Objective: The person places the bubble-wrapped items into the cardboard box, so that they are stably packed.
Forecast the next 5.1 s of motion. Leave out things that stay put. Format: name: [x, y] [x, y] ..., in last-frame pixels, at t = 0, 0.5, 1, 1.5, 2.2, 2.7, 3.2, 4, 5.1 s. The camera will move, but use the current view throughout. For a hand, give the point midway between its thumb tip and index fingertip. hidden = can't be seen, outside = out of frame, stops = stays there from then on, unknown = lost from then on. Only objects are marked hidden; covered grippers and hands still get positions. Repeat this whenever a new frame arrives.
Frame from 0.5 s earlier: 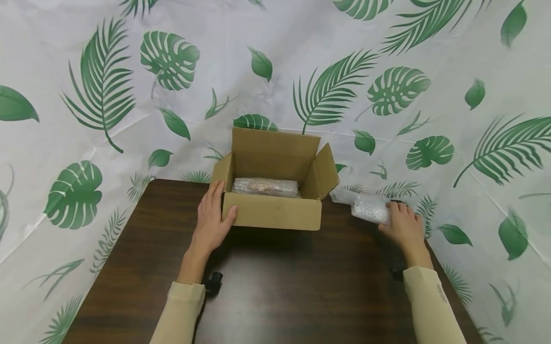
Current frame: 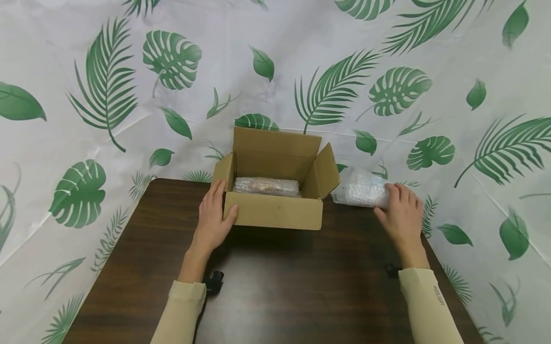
thick white bubble-wrapped cylinder: [368, 192] [371, 175] [368, 151] [324, 144] [271, 168] [266, 184] [264, 185] [272, 191] [272, 191]
right hand: [385, 197] [383, 176] [382, 151] [335, 143] [276, 169] [269, 182] [268, 185] [284, 178] [372, 158]

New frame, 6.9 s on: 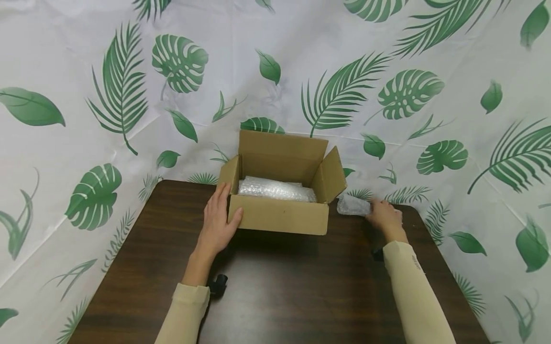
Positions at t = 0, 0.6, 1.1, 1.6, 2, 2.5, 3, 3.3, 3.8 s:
slim bubble-wrapped item with red part: [362, 207] [362, 208] [369, 195] [372, 175] [367, 159] [357, 138] [307, 130] [277, 141] hidden
right hand: [372, 210] [373, 213] [380, 205] [383, 183] [383, 164] [373, 144] [326, 133] [297, 143] unknown

